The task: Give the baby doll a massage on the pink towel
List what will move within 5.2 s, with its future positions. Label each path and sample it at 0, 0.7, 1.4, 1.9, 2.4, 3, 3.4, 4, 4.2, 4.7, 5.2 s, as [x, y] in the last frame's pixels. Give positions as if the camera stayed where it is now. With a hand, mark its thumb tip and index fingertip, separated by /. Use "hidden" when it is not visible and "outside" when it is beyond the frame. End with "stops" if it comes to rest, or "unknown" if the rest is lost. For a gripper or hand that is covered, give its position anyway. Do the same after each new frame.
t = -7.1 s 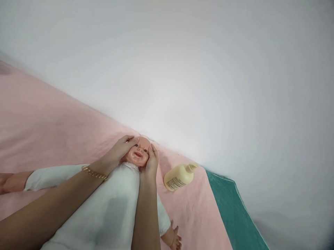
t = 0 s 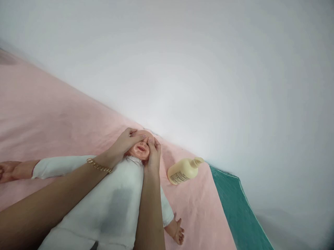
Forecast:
left hand: [145, 135]/[139, 132] [140, 132]/[141, 131] [143, 133]/[143, 139] [141, 150]/[136, 136] [137, 149]/[135, 133] [137, 145]/[136, 133] [140, 150]/[137, 136] [136, 144]/[136, 133] [133, 140]/[135, 133] [139, 149]/[137, 135] [138, 145]/[136, 133]
right hand: [149, 138]/[153, 138] [153, 141]/[154, 138] [156, 149]/[157, 145] [142, 154]/[155, 144] [143, 152]/[155, 144] [151, 150]/[155, 145] [142, 152]/[155, 144] [152, 150]/[155, 144] [153, 150]/[154, 144] [141, 151]/[155, 144] [146, 150]/[155, 144]

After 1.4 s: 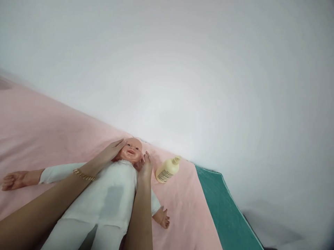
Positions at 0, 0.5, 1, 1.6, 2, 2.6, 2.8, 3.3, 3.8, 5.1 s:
left hand: [131, 140]/[132, 145] [130, 154]/[126, 143] [127, 154]/[125, 141] [127, 150]/[126, 141] [130, 154]/[127, 143] [126, 149]/[126, 141] [124, 146]/[125, 140] [129, 153]/[127, 142] [128, 150]/[126, 141] [123, 146]/[124, 140]
right hand: [144, 153]/[146, 150] [132, 158]/[143, 149] [133, 156]/[143, 149] [139, 154]/[144, 150] [132, 156]/[143, 149] [140, 153]/[143, 149] [141, 153]/[143, 149] [131, 155]/[143, 149] [135, 154]/[143, 149] [140, 153]/[143, 149]

